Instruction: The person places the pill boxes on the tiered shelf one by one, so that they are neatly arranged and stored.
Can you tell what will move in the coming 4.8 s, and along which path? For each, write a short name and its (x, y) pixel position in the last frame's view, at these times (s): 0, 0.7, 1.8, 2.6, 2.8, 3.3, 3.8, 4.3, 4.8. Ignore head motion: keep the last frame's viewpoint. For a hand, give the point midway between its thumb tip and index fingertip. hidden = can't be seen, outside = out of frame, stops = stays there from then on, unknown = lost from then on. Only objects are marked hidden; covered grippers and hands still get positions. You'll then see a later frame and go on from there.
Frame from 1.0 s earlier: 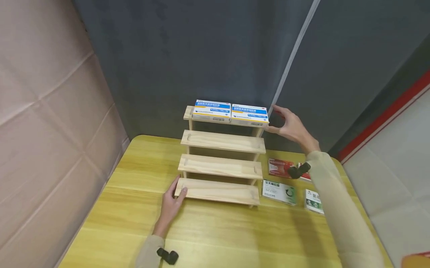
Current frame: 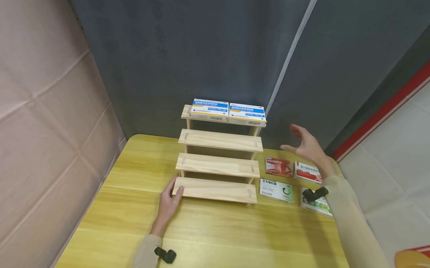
white and green pill box with ring logo: (276, 191) (276, 191) (276, 191) (276, 191) (276, 191) (276, 190) (276, 189) (279, 187) (285, 180)
right hand: (288, 136) (297, 154) (293, 180) (285, 191) (285, 192) (287, 195) (289, 193) (294, 190) (300, 187)

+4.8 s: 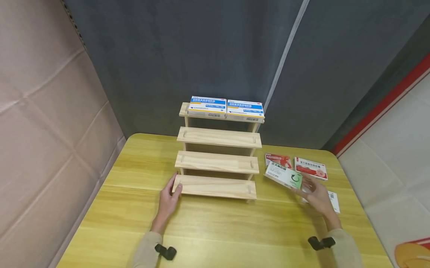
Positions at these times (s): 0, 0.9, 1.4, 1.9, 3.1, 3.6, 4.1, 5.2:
white and green pill box with ring logo: (284, 176) (290, 164) (291, 160) (287, 155) (261, 146) (251, 143) (240, 142) (216, 135)
right hand: (299, 182) (303, 174) (303, 171) (299, 167) (276, 152) (266, 148) (256, 145) (230, 136)

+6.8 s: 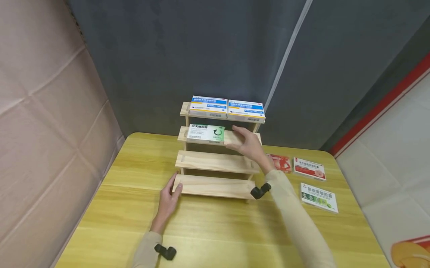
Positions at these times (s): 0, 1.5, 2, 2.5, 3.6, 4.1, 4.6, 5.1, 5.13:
right hand: (229, 136) (270, 146) (290, 153) (302, 162) (321, 184) (323, 193) (325, 200) (329, 203) (329, 204)

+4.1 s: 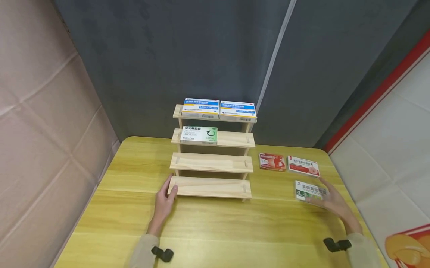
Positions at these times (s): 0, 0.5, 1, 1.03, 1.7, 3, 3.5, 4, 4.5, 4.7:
white pill box with green picture strip: (312, 194) (312, 193) (311, 194) (311, 194) (310, 191) (299, 170) (292, 160) (281, 155) (275, 147) (271, 146)
right hand: (317, 189) (319, 196) (323, 199) (323, 200) (325, 199) (312, 177) (304, 167) (295, 161) (289, 154) (285, 152)

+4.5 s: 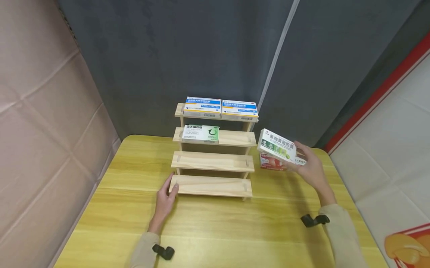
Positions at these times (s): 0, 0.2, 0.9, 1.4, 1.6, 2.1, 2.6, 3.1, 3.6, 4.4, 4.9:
white pill box with green picture strip: (277, 147) (273, 145) (257, 141) (246, 138) (244, 138) (239, 137) stops
right hand: (290, 153) (286, 152) (270, 145) (260, 140) (257, 140) (253, 138) (257, 139) (268, 143) (275, 149) (278, 158) (275, 162)

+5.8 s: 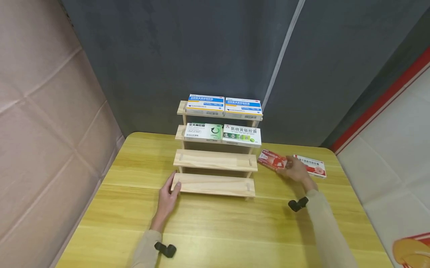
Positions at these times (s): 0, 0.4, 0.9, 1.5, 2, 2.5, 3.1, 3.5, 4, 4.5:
red and orange pill box: (272, 161) (276, 157) (281, 153) (291, 148) (295, 142) (296, 137) (289, 135) (280, 136) (265, 140) (245, 148)
right hand: (283, 164) (287, 162) (292, 160) (301, 157) (305, 152) (306, 149) (300, 147) (292, 147) (279, 149) (261, 154)

